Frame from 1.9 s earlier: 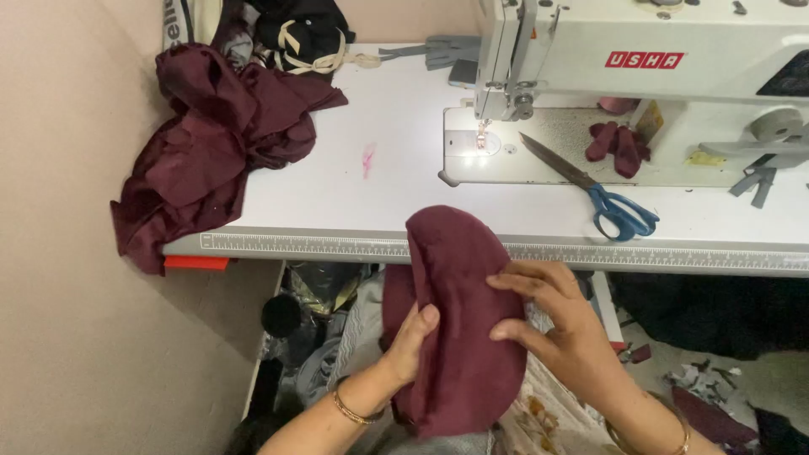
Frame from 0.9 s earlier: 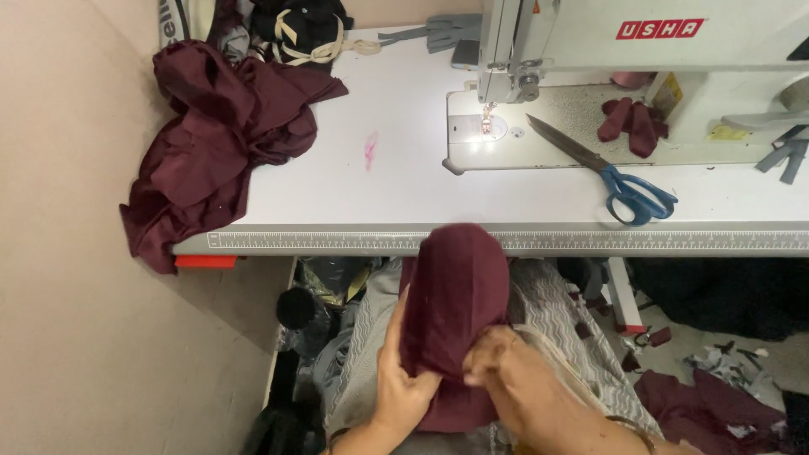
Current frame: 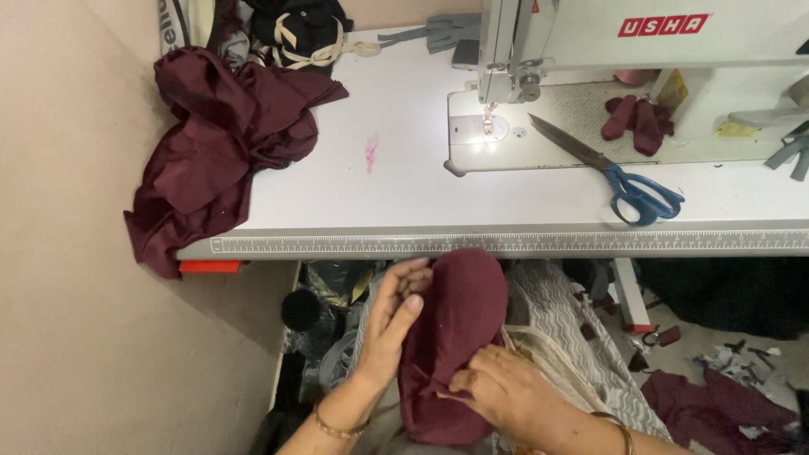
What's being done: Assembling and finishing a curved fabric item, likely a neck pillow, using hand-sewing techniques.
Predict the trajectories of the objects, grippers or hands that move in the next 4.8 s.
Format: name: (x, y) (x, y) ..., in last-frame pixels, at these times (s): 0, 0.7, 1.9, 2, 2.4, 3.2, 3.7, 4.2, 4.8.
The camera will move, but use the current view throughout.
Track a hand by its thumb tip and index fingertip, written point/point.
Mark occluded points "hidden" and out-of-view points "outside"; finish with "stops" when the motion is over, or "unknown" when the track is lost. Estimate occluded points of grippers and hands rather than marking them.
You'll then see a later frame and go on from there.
maroon velvet neck pillow: (455, 339) (457, 346) (453, 324) (454, 325) (462, 323) (451, 322) (453, 318) (456, 310) (446, 304)
left hand: (415, 297)/(418, 262) (433, 342)/(428, 335) (434, 373)/(419, 348) (438, 374)/(424, 349) (459, 364)/(426, 333) (433, 351)/(423, 322) (420, 345)/(422, 339) (466, 400)/(435, 341) (457, 384)/(419, 331)
right hand: (458, 402)/(462, 385) (462, 390)/(473, 370) (485, 335)/(484, 311) (491, 328)/(485, 319) (491, 340)/(493, 330) (460, 365)/(478, 335) (451, 385)/(478, 328) (463, 344)/(484, 316) (475, 355)/(484, 330)

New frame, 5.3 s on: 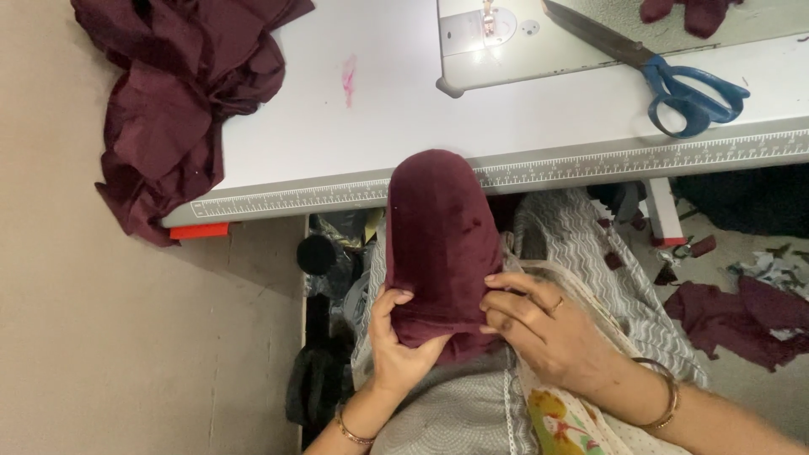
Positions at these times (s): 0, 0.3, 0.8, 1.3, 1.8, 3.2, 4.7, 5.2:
maroon velvet neck pillow: (442, 255) (462, 247) (461, 199) (493, 177) (475, 177) (485, 170) (502, 180) (497, 183)
left hand: (458, 331)/(406, 294) (432, 307)/(408, 278) (470, 237)/(425, 193) (481, 222)/(455, 192) (473, 238)/(460, 237) (469, 247)/(441, 226) (512, 280)/(440, 209) (499, 277)/(424, 210)
right hand: (488, 331)/(491, 316) (471, 348)/(484, 331) (461, 301)/(497, 226) (497, 223)/(529, 183) (500, 217)/(515, 192) (488, 260)/(490, 253) (520, 263)/(573, 210) (480, 323)/(495, 305)

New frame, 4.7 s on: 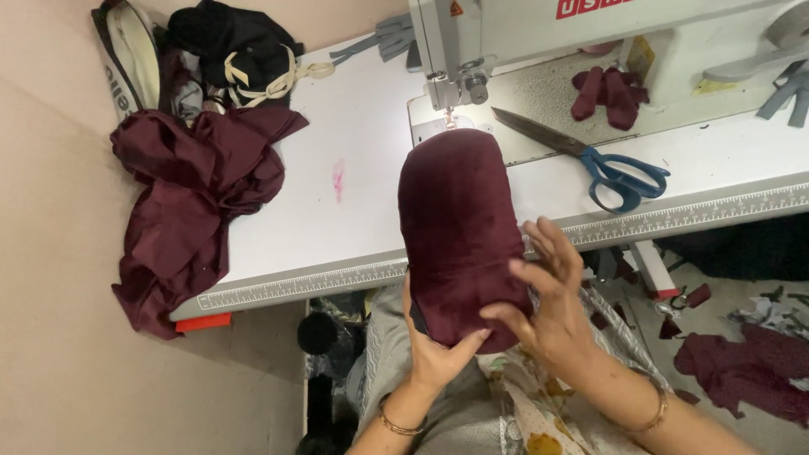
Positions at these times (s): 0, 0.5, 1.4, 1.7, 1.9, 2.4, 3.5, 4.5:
maroon velvet neck pillow: (463, 243) (464, 246) (499, 243) (500, 248) (498, 243) (478, 295) (448, 300) (439, 312)
left hand: (488, 332)/(419, 271) (476, 329)/(403, 272) (484, 334)/(507, 294) (520, 349)/(463, 282) (466, 329)/(445, 321) (470, 301)/(445, 259) (422, 283)/(408, 299) (427, 259)/(445, 244)
right hand: (478, 310)/(510, 262) (462, 374)/(473, 355) (505, 282)/(535, 217) (504, 264)/(538, 210) (507, 255)/(538, 202) (486, 294)/(488, 231) (455, 279)/(450, 258) (474, 264)/(460, 250)

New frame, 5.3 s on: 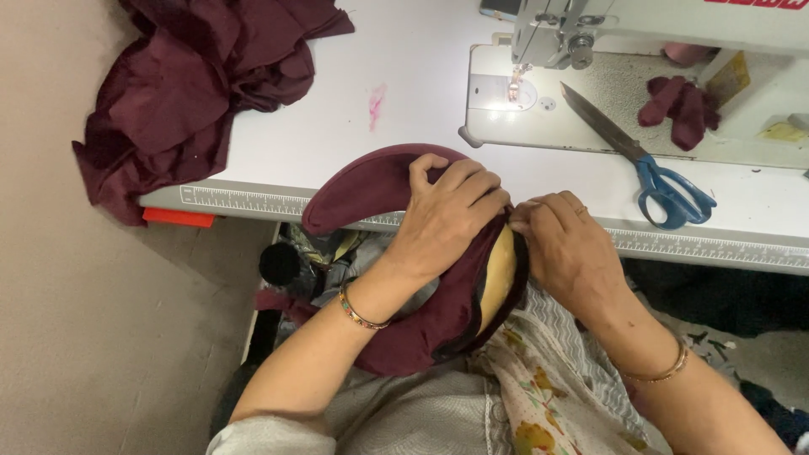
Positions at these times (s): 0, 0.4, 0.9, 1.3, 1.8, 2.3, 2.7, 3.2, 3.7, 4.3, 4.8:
maroon velvet neck pillow: (473, 272) (480, 261) (497, 242) (511, 242) (528, 250) (535, 259) (541, 245) (539, 231) (553, 203) (547, 190) (561, 187)
left hand: (490, 209)/(500, 199) (490, 197)/(502, 185) (481, 136)/(487, 130) (474, 147)/(508, 129) (555, 207)/(561, 204) (554, 239)/(561, 230) (560, 195)/(564, 188) (558, 178)/(563, 168) (392, 137)/(428, 51) (396, 173)/(340, 143) (402, 159)/(355, 134)
right hand: (522, 224)/(528, 218) (521, 260)/(522, 252) (526, 304)/(517, 288) (555, 271)/(558, 265) (577, 226)/(584, 221) (588, 235)/(593, 226) (585, 254)/(588, 249) (572, 248)/(593, 226) (572, 240)/(582, 198) (553, 224)/(620, 160) (540, 212)/(575, 170)

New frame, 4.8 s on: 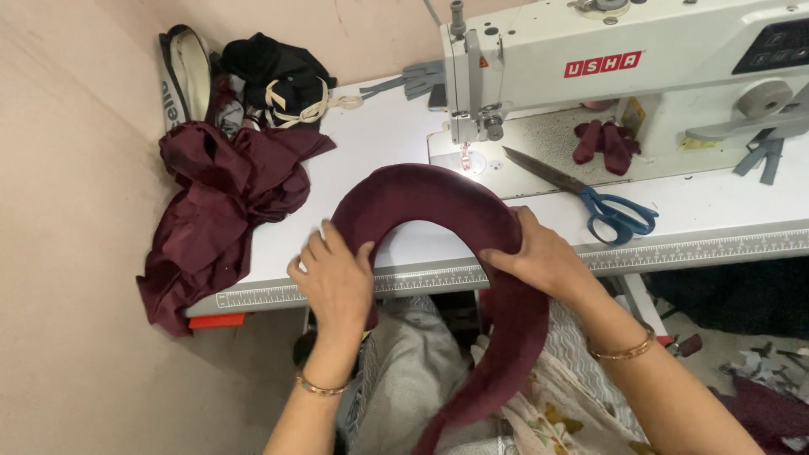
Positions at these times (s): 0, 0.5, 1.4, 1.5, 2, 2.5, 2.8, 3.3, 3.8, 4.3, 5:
maroon velvet neck pillow: (498, 234) (398, 276) (416, 304) (412, 310) (309, 321) (321, 293) (345, 225) (350, 231) (354, 229) (354, 228) (324, 213)
left hand: (369, 237)/(330, 226) (340, 297)/(388, 248) (383, 360)/(434, 325) (359, 346)/(421, 322) (288, 294)/(355, 251) (279, 256)/(315, 237) (319, 230)/(312, 209) (338, 200)/(315, 176) (343, 195)/(331, 167) (341, 190)/(324, 169) (336, 329)/(304, 301)
right hand: (484, 257)/(512, 218) (448, 357)/(467, 283) (426, 401)/(392, 359) (418, 422)/(387, 398) (442, 448)/(412, 331) (420, 410)/(389, 324) (368, 304)/(369, 243) (397, 187)/(398, 169) (376, 309)/(378, 289) (446, 346)/(437, 295) (394, 194)/(374, 138)

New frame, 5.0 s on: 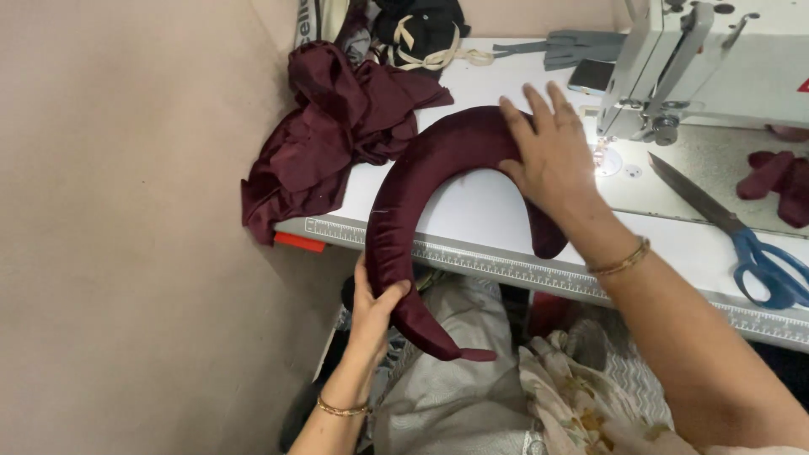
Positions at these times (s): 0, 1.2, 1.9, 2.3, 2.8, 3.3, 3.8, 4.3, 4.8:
maroon velvet neck pillow: (423, 164) (547, 234) (552, 213) (557, 210) (521, 234) (527, 249) (504, 302) (501, 309) (508, 300)
left hand: (403, 284)/(374, 246) (411, 198)/(385, 173) (400, 200)/(382, 176) (394, 191)/(380, 168) (526, 251)/(485, 184) (510, 313)/(501, 221) (514, 375)/(480, 292) (513, 348)/(468, 270) (508, 342)/(480, 274)
right hand: (502, 164)/(506, 96) (410, 185)/(398, 180) (460, 182)/(450, 167) (523, 186)/(529, 148) (523, 206)/(536, 187) (518, 203)/(514, 183) (506, 292)/(503, 279) (520, 303)/(515, 288) (519, 333)/(516, 322)

